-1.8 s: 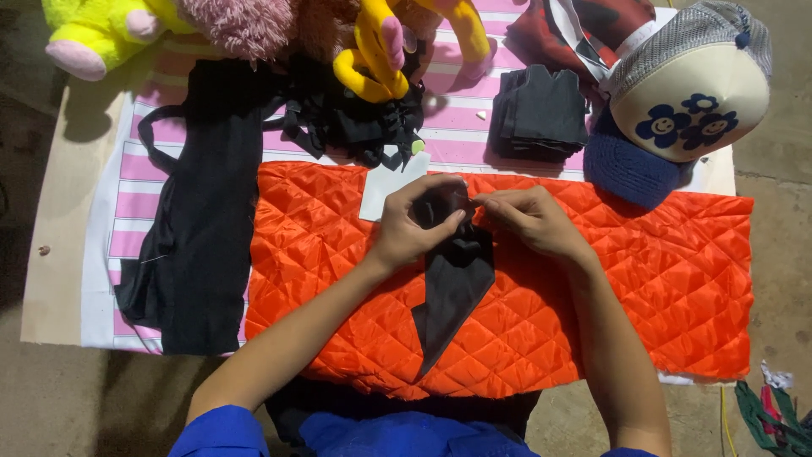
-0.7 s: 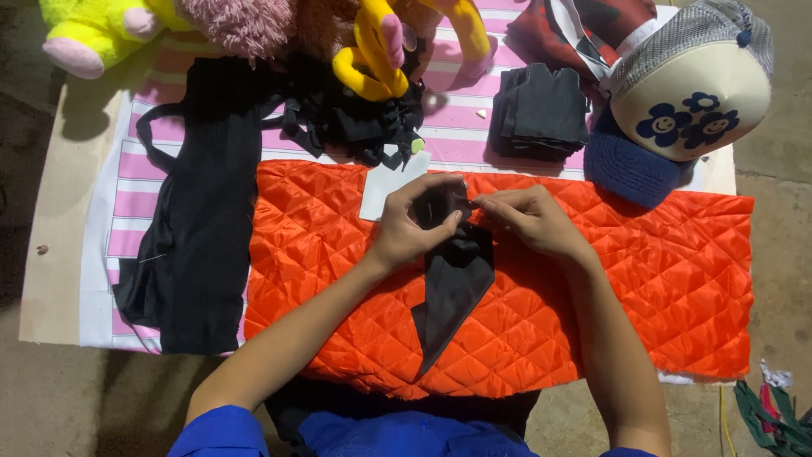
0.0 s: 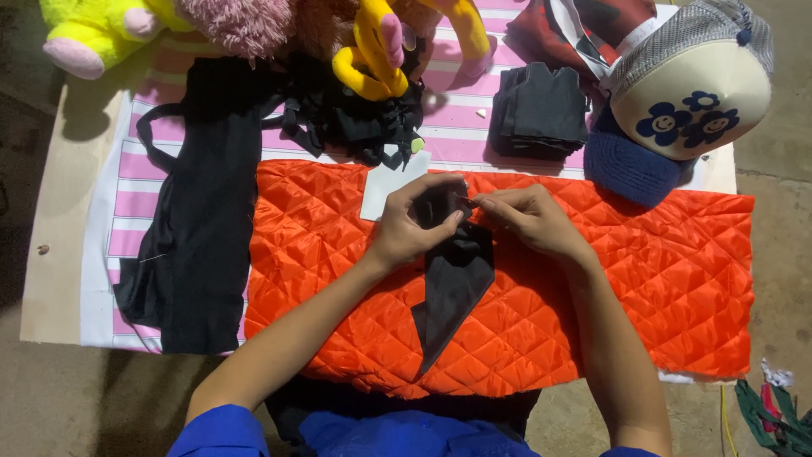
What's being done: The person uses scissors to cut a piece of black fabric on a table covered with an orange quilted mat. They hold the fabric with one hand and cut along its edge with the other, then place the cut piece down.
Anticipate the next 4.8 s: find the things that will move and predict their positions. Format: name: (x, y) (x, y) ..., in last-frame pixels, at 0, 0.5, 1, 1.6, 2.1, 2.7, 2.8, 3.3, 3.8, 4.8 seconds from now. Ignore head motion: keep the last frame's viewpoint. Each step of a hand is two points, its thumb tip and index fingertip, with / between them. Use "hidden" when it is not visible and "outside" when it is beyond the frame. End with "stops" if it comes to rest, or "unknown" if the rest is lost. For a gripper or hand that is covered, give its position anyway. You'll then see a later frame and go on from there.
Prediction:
small black snip scissors: (478, 203) (478, 201) (477, 200) (477, 199) (478, 198) (480, 196) (486, 190) (513, 190) (507, 185) (477, 202)
left hand: (464, 215)/(464, 174) (463, 210)/(464, 176) (467, 211)/(466, 176) (468, 206)/(467, 173) (457, 194)/(459, 167) (450, 191)/(448, 169) (445, 187)/(445, 166) (455, 197)/(460, 181) (451, 199)/(465, 189) (463, 205)/(460, 172)
right hand: (476, 199)/(490, 234) (477, 203)/(498, 238) (478, 200)/(497, 237) (472, 198)/(474, 230) (476, 196)/(465, 215) (484, 190)/(488, 226) (499, 189)/(499, 223) (480, 203)/(477, 197) (481, 199)/(480, 192) (477, 201)/(476, 234)

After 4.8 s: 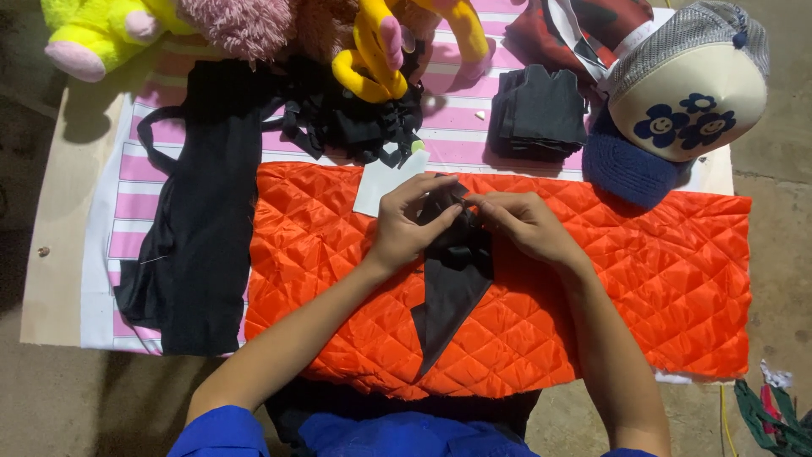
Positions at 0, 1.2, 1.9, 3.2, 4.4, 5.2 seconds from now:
right hand: (477, 203)/(476, 236) (476, 204)/(457, 204) (472, 205)/(454, 198) (473, 204)/(457, 204) (477, 207)/(463, 206) (479, 202)/(464, 206)

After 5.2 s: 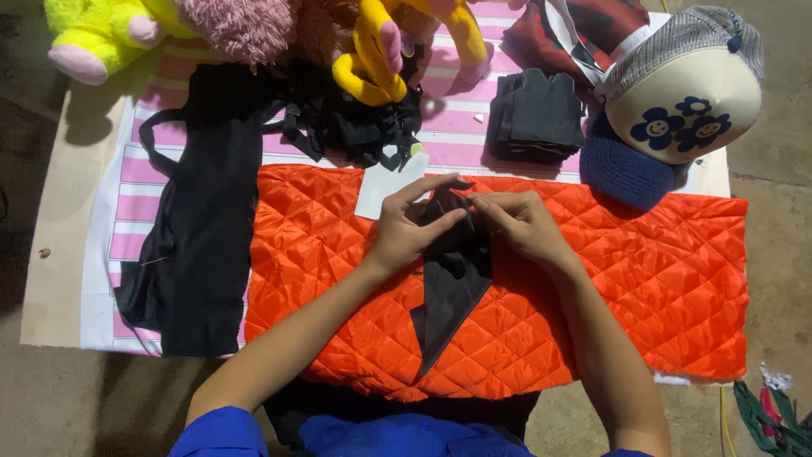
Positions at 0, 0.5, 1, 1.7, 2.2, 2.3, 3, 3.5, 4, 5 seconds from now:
small black snip scissors: (473, 201) (500, 205) (507, 196) (503, 196) (496, 193) (492, 190) (474, 203) stops
left hand: (468, 213)/(459, 169) (462, 218)/(448, 163) (463, 214)/(454, 171) (460, 212)/(461, 194) (448, 202)/(462, 199) (453, 199)/(462, 188) (448, 201)/(451, 181) (446, 196)/(448, 176) (450, 202)/(452, 178) (454, 200)/(449, 183)
right hand: (478, 204)/(462, 208) (463, 220)/(465, 194) (489, 193)/(484, 191) (484, 204)/(484, 204) (477, 205)/(480, 197) (478, 203)/(478, 193) (482, 203)/(473, 226) (478, 202)/(486, 239) (480, 202)/(489, 236) (480, 200)/(467, 219)

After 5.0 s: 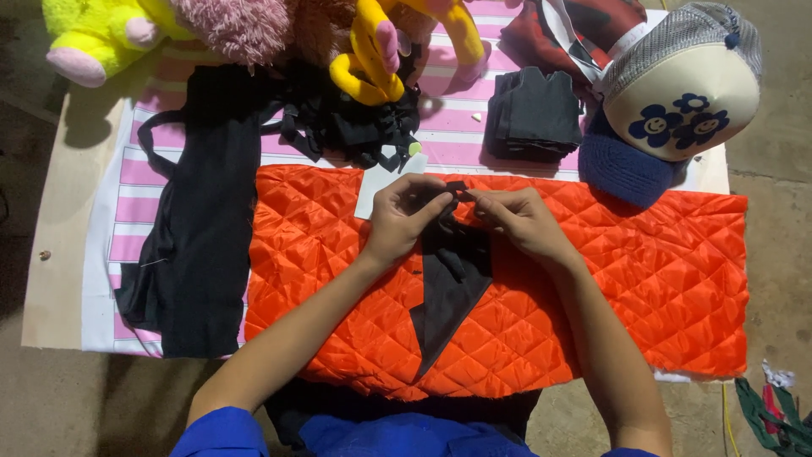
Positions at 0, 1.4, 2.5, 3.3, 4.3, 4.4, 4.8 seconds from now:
small black snip scissors: (472, 198) (465, 200) (506, 190) (475, 202) stops
left hand: (453, 199)/(448, 182) (446, 191)/(441, 185) (472, 227)/(459, 188) (444, 194)/(447, 176) (459, 207)/(456, 179) stops
right hand: (479, 199)/(466, 218) (462, 206)/(453, 192) (483, 196)/(482, 201) (490, 192)/(465, 209) (473, 200)/(490, 238) (472, 200)/(489, 238) (472, 202)/(475, 235)

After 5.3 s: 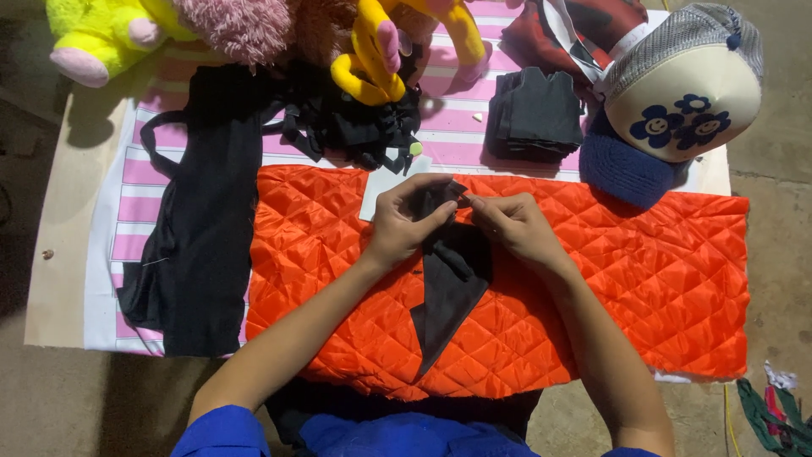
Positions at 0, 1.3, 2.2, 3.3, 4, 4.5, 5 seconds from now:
small black snip scissors: (471, 202) (470, 201) (490, 202) (503, 193) (494, 193) (470, 204) (469, 210)
left hand: (457, 205)/(454, 174) (464, 211)/(457, 174) (463, 221)/(449, 165) (465, 235)/(463, 175) (443, 206)/(466, 209) (443, 198)/(443, 174) (457, 214)/(457, 185)
right hand: (474, 201)/(476, 234) (470, 199)/(483, 237) (460, 207)/(462, 196) (480, 205)/(481, 203) (472, 204)/(476, 201) (484, 197)/(463, 207) (469, 211)/(477, 247)

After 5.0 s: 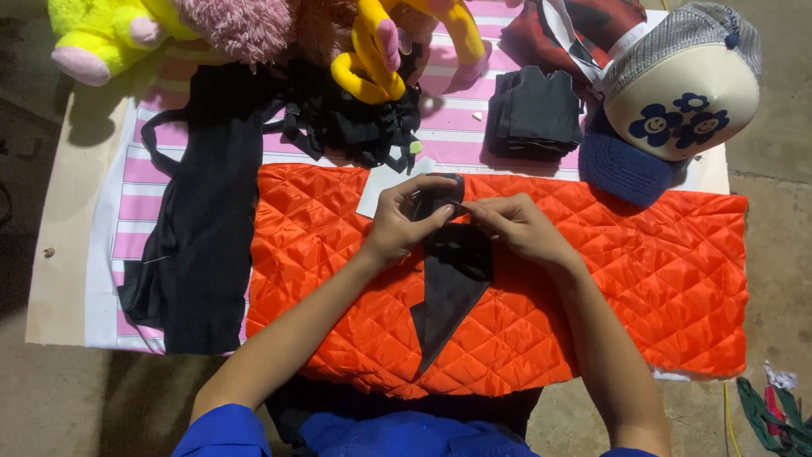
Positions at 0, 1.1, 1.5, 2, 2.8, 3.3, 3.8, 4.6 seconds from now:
small black snip scissors: (468, 208) (467, 208) (468, 208) (468, 209) (468, 207) (479, 194) (468, 203) (468, 204)
left hand: (457, 211)/(457, 183) (455, 212)/(455, 179) (458, 215)/(459, 182) (460, 216)/(461, 180) (460, 215)/(459, 177) (444, 193)/(437, 164) (442, 190)/(439, 170) (454, 205)/(444, 168)
right hand: (469, 209)/(477, 244) (472, 212)/(453, 207) (468, 212)/(460, 235) (467, 210)/(465, 242) (469, 209)/(465, 236) (485, 193)/(498, 229) (472, 199)/(486, 242) (471, 204)/(483, 239)

